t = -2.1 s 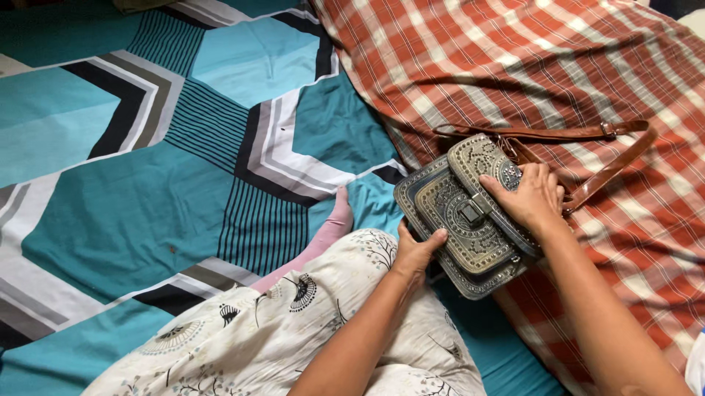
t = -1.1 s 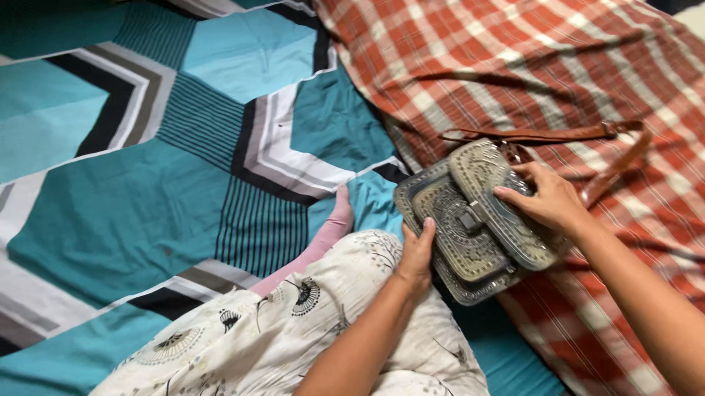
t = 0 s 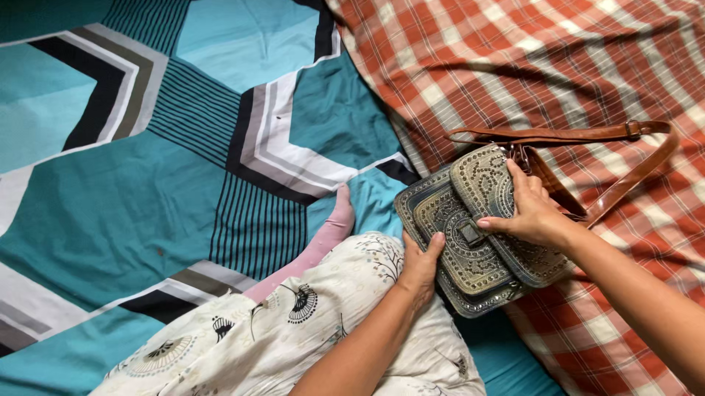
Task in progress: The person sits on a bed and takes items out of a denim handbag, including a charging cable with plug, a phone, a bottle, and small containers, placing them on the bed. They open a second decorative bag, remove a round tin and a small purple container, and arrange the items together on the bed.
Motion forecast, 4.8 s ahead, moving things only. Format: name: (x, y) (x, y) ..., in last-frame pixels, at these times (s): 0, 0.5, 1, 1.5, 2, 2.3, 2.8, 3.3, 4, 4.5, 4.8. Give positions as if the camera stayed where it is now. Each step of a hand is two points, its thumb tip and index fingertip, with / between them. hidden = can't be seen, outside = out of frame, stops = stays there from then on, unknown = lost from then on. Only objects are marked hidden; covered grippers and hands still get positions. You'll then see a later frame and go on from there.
studded denim handbag with brown strap: (480, 229) (477, 225) (469, 231) (473, 231) (483, 234) (473, 234) (474, 239) (517, 221) (504, 231) (487, 236) (482, 241)
left hand: (442, 235)/(421, 217) (439, 226)/(419, 217) (439, 248)/(435, 215) (430, 225)/(434, 206) (430, 222)/(421, 192) (449, 215)/(435, 164) (445, 217)/(423, 188) (495, 181)/(448, 163) (482, 201)/(515, 160) (454, 223)/(491, 203) (461, 224)/(498, 208)
right hand: (478, 227)/(511, 160) (473, 215)/(507, 156) (465, 249)/(499, 190) (529, 210)/(558, 188) (509, 227)/(527, 203) (474, 261)/(519, 206) (468, 314)/(558, 301) (529, 252)/(596, 227) (509, 255)/(572, 235) (474, 296)/(545, 275) (469, 270)/(523, 205)

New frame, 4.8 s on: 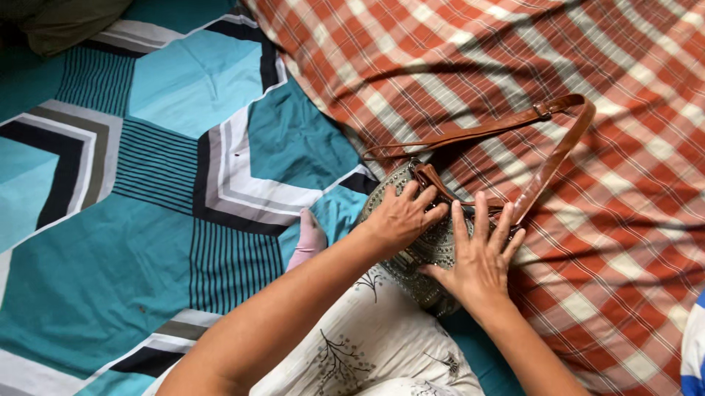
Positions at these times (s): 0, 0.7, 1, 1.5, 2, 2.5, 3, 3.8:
studded denim handbag with brown strap: (433, 240) (422, 243) (425, 237) (431, 229) (434, 231) (449, 230) (453, 232) (485, 254)
left hand: (413, 226)/(443, 205) (412, 238)/(432, 214) (412, 233)/(433, 207) (408, 232)/(449, 185) (401, 239)/(403, 198) (408, 230)/(421, 203) (404, 242)/(420, 210) (367, 252)/(352, 215)
right hand: (426, 270)/(461, 200) (410, 288)/(440, 218) (402, 275)/(443, 208) (431, 256)/(456, 190) (417, 260)/(451, 196) (459, 193)/(467, 181) (490, 178)/(492, 180) (628, 47)/(670, 47)

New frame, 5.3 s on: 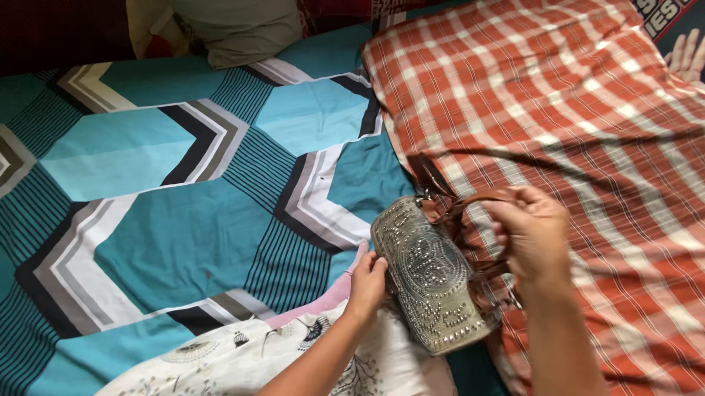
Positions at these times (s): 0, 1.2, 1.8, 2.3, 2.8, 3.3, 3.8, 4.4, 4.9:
studded denim handbag with brown strap: (432, 275) (423, 263) (447, 262) (468, 250) (466, 257) (462, 257) (469, 258) stops
round green clay tin: hidden hidden (466, 253) (466, 253) (466, 253) (466, 253) (466, 253) (490, 248) (509, 245)
left hand: (382, 259)/(385, 252) (435, 216)/(437, 219) (485, 202)/(478, 208) (464, 186)/(451, 172) (442, 281)/(418, 240) (452, 281)/(422, 243) (454, 273)/(444, 231) (455, 259)/(460, 225) (525, 263)/(498, 224)
right hand: (482, 200)/(496, 194) (468, 253)/(474, 261) (676, 232)/(698, 224) (548, 231)/(545, 233) (564, 254)/(568, 254) (517, 251)/(522, 232) (499, 238)/(498, 221) (498, 250)/(497, 242) (491, 281)/(496, 247)

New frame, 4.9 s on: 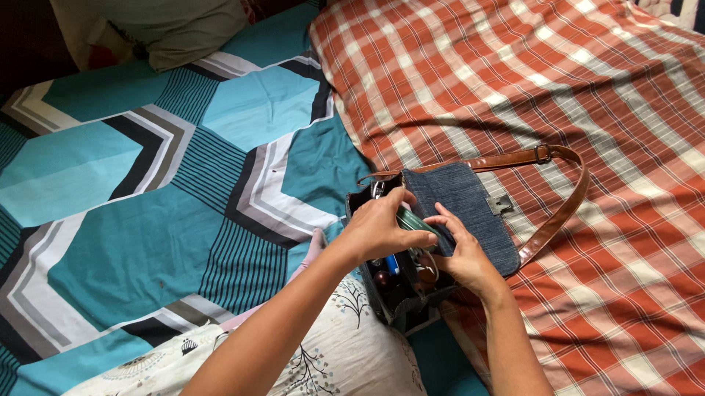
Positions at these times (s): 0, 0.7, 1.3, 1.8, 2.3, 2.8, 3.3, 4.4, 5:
studded denim handbag with brown strap: (430, 236) (435, 235) (452, 213) (452, 213) (452, 213) (452, 213) (452, 213) (443, 225) (447, 218)
round green clay tin: (415, 224) (344, 246) (238, 268) (139, 273) (114, 277) (154, 280) (151, 286) (153, 293) (153, 293)
small round purple container: (374, 213) (374, 213) (374, 213) (374, 213) (374, 213) (374, 213) (374, 213) hidden (256, 228)
left hand: (432, 243)/(412, 202) (316, 220)/(354, 242) (219, 265)/(240, 272) (111, 263)/(111, 260) (104, 282)/(92, 271) (133, 278)/(132, 261) (137, 282)/(128, 265) (373, 231)/(370, 213) (240, 235)/(247, 219)
right hand: (419, 263)/(424, 226) (445, 245)/(438, 222) (248, 258)/(246, 240) (149, 275)/(155, 262) (117, 283)/(133, 271) (177, 302)/(181, 276) (274, 276)/(270, 262) (399, 261)/(395, 246) (268, 234)/(270, 210)

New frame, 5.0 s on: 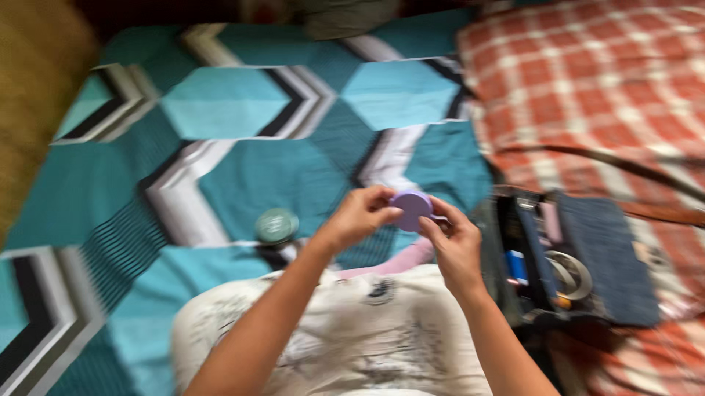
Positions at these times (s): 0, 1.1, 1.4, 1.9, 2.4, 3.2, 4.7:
studded denim handbag with brown strap: (562, 260) (562, 260) (562, 260) (535, 270) (538, 270) (541, 259) (541, 259)
small round purple container: (411, 210) (268, 220) (263, 224) (272, 231) (272, 231) (272, 231) (272, 202)
small flat blue bottle: (515, 266) (515, 266) (515, 266) (515, 266) (509, 262) (496, 254) (267, 208)
left hand: (402, 211)/(403, 198) (256, 213)/(253, 209) (264, 219)/(263, 212) (488, 267)/(501, 265) (500, 268)/(501, 266) (474, 260)/(476, 246) (267, 213)/(259, 207)
right hand: (423, 219)/(428, 198) (287, 221)/(291, 215) (422, 233)/(425, 219) (525, 298)/(523, 278) (536, 295)/(538, 281) (522, 287)/(525, 260) (276, 221)/(274, 190)

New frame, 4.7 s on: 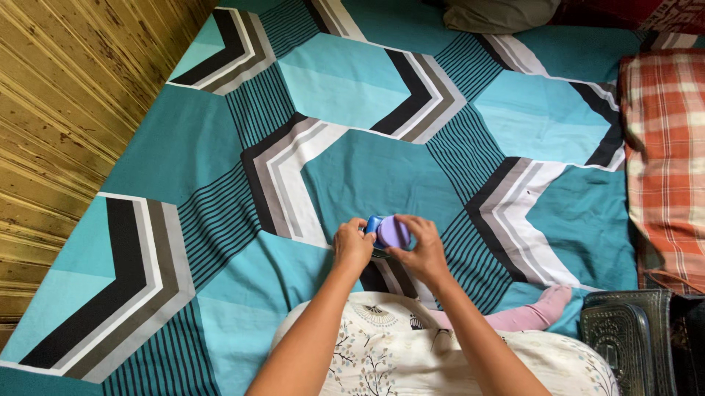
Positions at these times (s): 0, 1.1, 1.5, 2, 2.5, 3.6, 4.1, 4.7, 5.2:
studded denim handbag with brown strap: (645, 343) (645, 343) (657, 392) (634, 385) (626, 384) (636, 350) stops
small round purple container: (393, 232) (382, 245) stops
small flat blue bottle: (373, 228) (368, 254) stops
phone in pink case: outside outside outside outside outside (646, 375) (458, 244) (396, 183) (390, 198)
left hand: (373, 233)/(365, 223) (349, 232)/(347, 222) (451, 295)/(456, 287) outside outside (614, 348)/(641, 334) (412, 227)/(416, 213) (358, 169)/(360, 166) (356, 199)/(358, 188)
right hand: (389, 252)/(397, 218) (406, 279)/(433, 239) outside outside outside outside/(674, 370) (493, 264)/(498, 244) (425, 193)/(425, 184) (419, 230)/(409, 209)

